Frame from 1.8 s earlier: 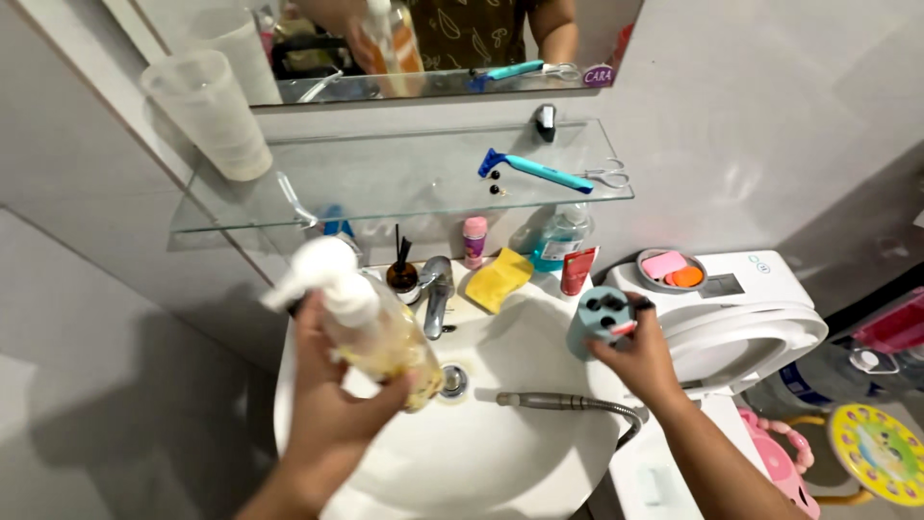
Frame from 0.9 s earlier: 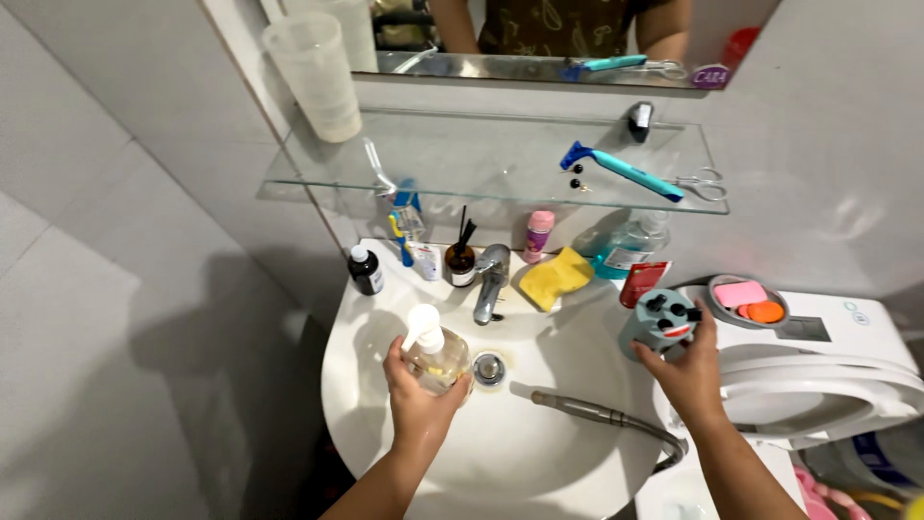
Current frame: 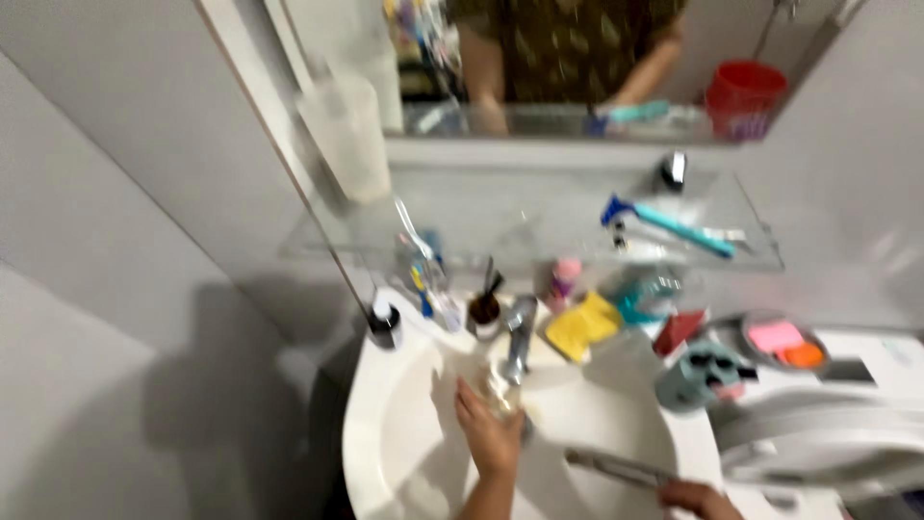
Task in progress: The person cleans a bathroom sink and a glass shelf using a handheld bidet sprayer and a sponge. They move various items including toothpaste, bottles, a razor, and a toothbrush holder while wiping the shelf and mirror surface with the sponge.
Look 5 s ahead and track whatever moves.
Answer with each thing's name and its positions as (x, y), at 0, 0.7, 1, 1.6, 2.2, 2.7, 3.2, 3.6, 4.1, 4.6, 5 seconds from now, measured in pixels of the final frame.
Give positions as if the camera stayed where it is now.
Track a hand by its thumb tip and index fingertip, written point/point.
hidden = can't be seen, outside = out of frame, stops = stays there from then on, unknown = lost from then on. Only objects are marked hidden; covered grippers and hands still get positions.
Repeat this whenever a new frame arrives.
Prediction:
translucent plastic cup: (346, 139) (346, 139) (381, 112) (582, 423) (550, 414) (566, 416) (561, 416) (557, 415) stops
blue and teal razor: (667, 227) (667, 227) (667, 227) (667, 227) (667, 227) (667, 227) (667, 227) (671, 165) (581, 404) (555, 415) (554, 415)
small silver tweezers: (411, 231) (411, 231) (411, 231) (411, 231) (531, 428) hidden hidden hidden hidden hidden hidden
left hand: (524, 409)/(457, 376) (485, 403)/(436, 364) (434, 345)/(427, 335) (418, 260)/(427, 241) (537, 437)/(536, 423) (551, 420)/(556, 404) (548, 427)/(552, 420) (562, 424)/(560, 419) (547, 458)/(543, 442) (544, 466)/(536, 448) (587, 396)/(594, 393)
right hand: (665, 490)/(664, 466) (345, 150)/(406, 47) (354, 111)/(404, 14) (574, 454)/(584, 379) (552, 436)/(558, 380) (565, 446)/(570, 387) (674, 297)/(674, 266) (678, 188)/(675, 157) (583, 417)/(586, 401) (564, 424)/(565, 406) (649, 327)/(644, 295)

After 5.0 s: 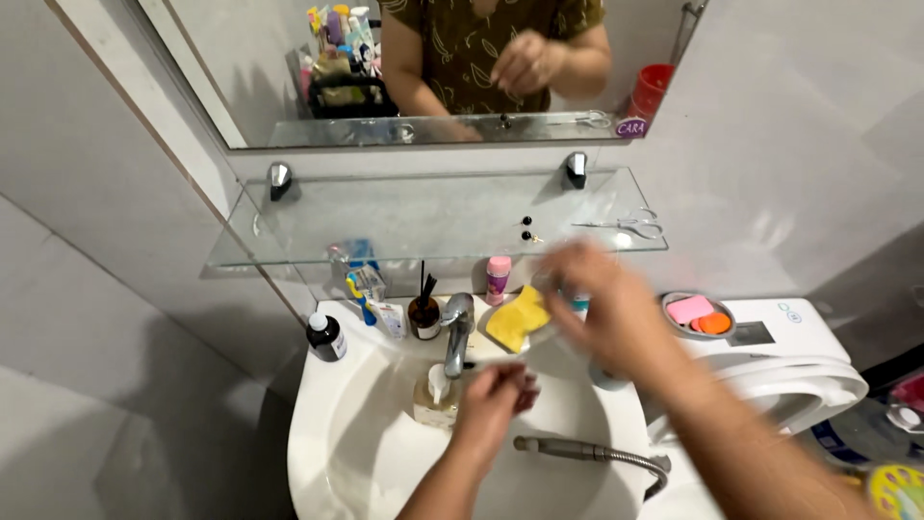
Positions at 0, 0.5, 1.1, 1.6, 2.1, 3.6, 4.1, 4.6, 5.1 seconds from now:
pair of black stud earrings: (527, 228) (520, 239) (509, 377) hidden hidden hidden hidden hidden hidden
small metal scissors: (628, 225) (628, 225) (628, 225) (628, 225) (628, 225) (742, 340) stops
yellow sponge: (517, 318) (517, 318) (517, 318) (517, 318) (517, 318) (517, 318) (530, 313) (552, 345) (435, 224)
left hand: (517, 375)/(525, 371) (506, 304)/(518, 277) (474, 352)/(478, 332) (475, 416)/(478, 406) (487, 410)/(489, 402) (522, 355)/(507, 329) (530, 344)/(507, 312) (557, 391)/(554, 359) (299, 272)/(317, 270)
right hand: (551, 304)/(545, 276) (532, 248)/(527, 233) (516, 391)/(514, 376) (503, 388)/(499, 388) (603, 313)/(600, 301) (732, 324)/(743, 331) (758, 295)/(768, 293) (597, 391)/(580, 319) (446, 239)/(417, 195)

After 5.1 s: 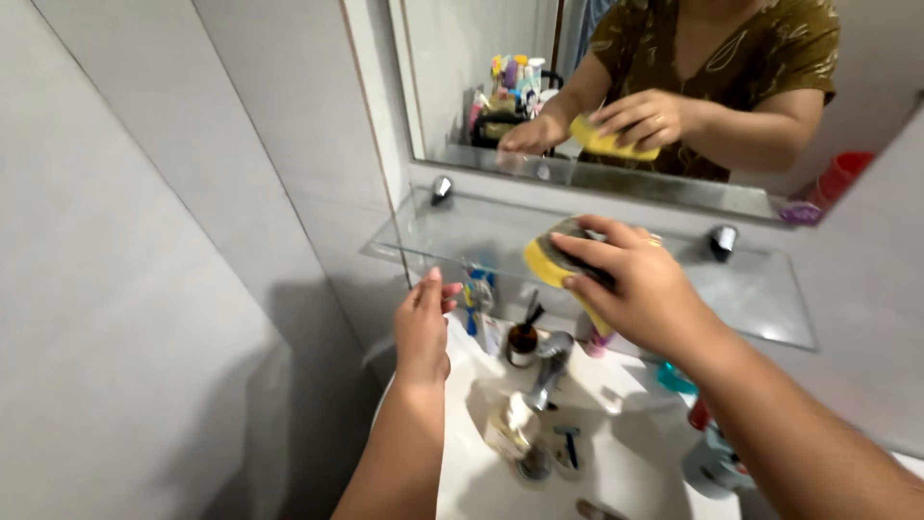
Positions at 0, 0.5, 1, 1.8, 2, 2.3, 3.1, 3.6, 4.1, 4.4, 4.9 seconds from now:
yellow sponge: (569, 266) (440, 242) (451, 255) (425, 218) (421, 215) (417, 219) (509, 217) (477, 217) (611, 255) (564, 274) (668, 308)
left hand: (435, 276)/(447, 278) (431, 259)/(441, 260) (432, 261)/(442, 259) (433, 262)/(443, 261) (432, 261)/(441, 260) (435, 263)/(444, 264) (424, 261)/(433, 260) (423, 267)/(429, 265) (417, 264)/(424, 263) (416, 265)/(419, 263) (409, 266)/(414, 264)
right hand: (574, 282)/(559, 237) (447, 253)/(428, 236) (459, 261)/(443, 248) (425, 211)/(415, 204) (423, 211)/(415, 204) (416, 215)/(409, 208) (522, 225)/(526, 217) (485, 226)/(481, 220) (617, 272)/(609, 254) (579, 300)/(554, 273) (692, 324)/(670, 304)

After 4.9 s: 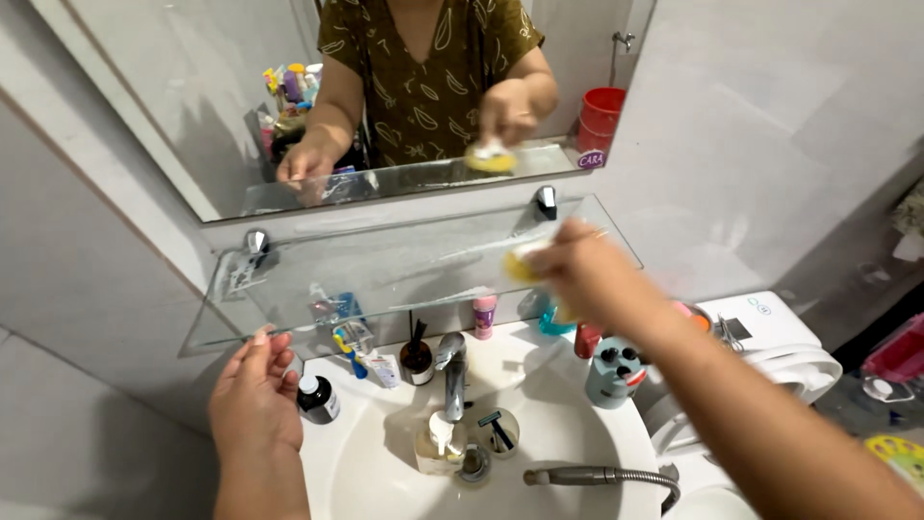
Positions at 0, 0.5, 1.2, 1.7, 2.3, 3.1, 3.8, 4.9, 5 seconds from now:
yellow sponge: (534, 270) (554, 254) (594, 207) (506, 292) (539, 342) (510, 250) (525, 271) (584, 238) (593, 259)
left hand: (259, 339)/(266, 333) (254, 341)/(260, 334) (252, 343)/(259, 337) (252, 345)/(256, 339) (388, 334)/(384, 315) (395, 322)/(401, 306) (399, 312)/(401, 304) stops
right hand: (557, 276)/(534, 266) (561, 251)/(558, 249) (595, 200)/(584, 189) (521, 302)/(495, 293) (560, 332)/(538, 329) (516, 239)/(509, 235) (532, 254)/(522, 246) (598, 226)/(592, 218) (601, 249)/(594, 237)

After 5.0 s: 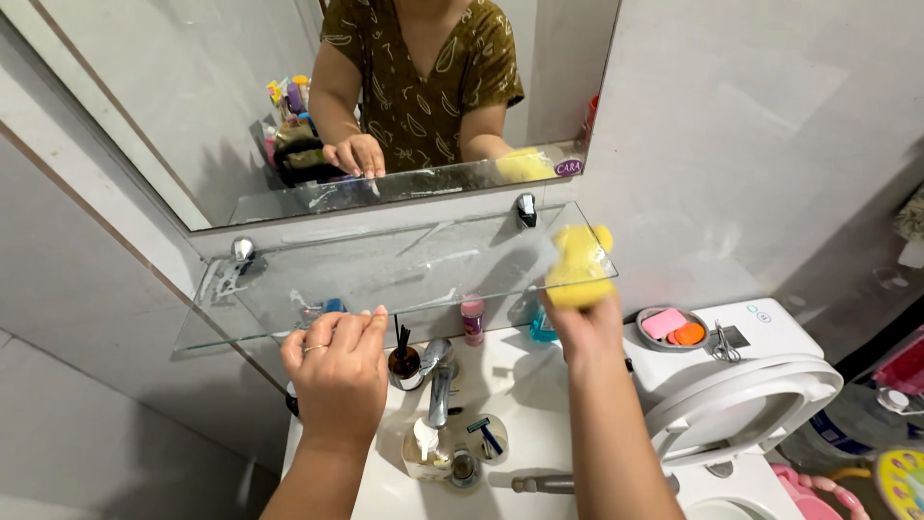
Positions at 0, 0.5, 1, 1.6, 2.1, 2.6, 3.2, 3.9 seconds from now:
yellow sponge: (580, 266) (470, 314) (302, 309) (270, 293) (276, 284) (322, 269) (393, 265) (366, 310)
left hand: (379, 320)/(378, 315) (376, 337)/(385, 308) (320, 352)/(321, 311) (303, 355)/(293, 313) (300, 359)/(296, 317) (296, 362)/(298, 319) (298, 362)/(299, 314) (285, 364)/(290, 316)
right hand: (588, 256)/(581, 244) (485, 300)/(473, 295) (321, 323)/(300, 319) (317, 308)/(288, 300) (285, 306)/(270, 305) (324, 257)/(313, 259) (400, 254)/(390, 245) (376, 296)/(368, 295)

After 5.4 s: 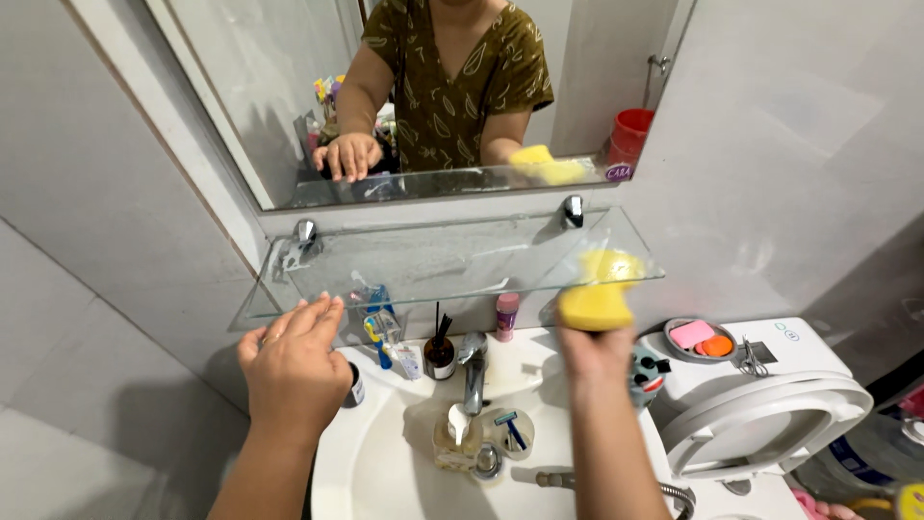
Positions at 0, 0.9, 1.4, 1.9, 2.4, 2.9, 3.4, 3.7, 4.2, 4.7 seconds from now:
clear pump soap bottle: (456, 438) (456, 438) (456, 438) (465, 445) (584, 375) (567, 315) stops
translucent plastic cup: (510, 433) (510, 433) (510, 433) (510, 433) (510, 433) (510, 433) (510, 433) (523, 431) (542, 411) (526, 347)
blue and teal razor: (511, 428) (511, 428) (511, 428) (511, 428) (511, 428) (511, 428) (511, 428) (511, 428) (546, 404) (527, 340)
yellow sponge: (602, 289) (478, 377) (596, 477) outside (638, 507) (626, 510) (635, 512) (639, 501) (648, 507) (634, 507)
left hand: (324, 354)/(336, 306) (358, 367)/(362, 312) (488, 455)/(426, 415) (490, 453)/(431, 436) (597, 395)/(545, 351) (581, 333)/(531, 303) (583, 357)/(531, 326) (562, 438)/(498, 412) (566, 417)/(518, 388) (552, 357)/(502, 335)
right hand: (616, 286)/(609, 277) (493, 353)/(469, 361) (616, 456)/(589, 457) (644, 499)/(619, 498) (652, 484)/(631, 483) (646, 486)/(635, 485) (651, 486)/(627, 486) (655, 477)/(630, 474) (662, 480)/(637, 476) (652, 483)/(627, 480)

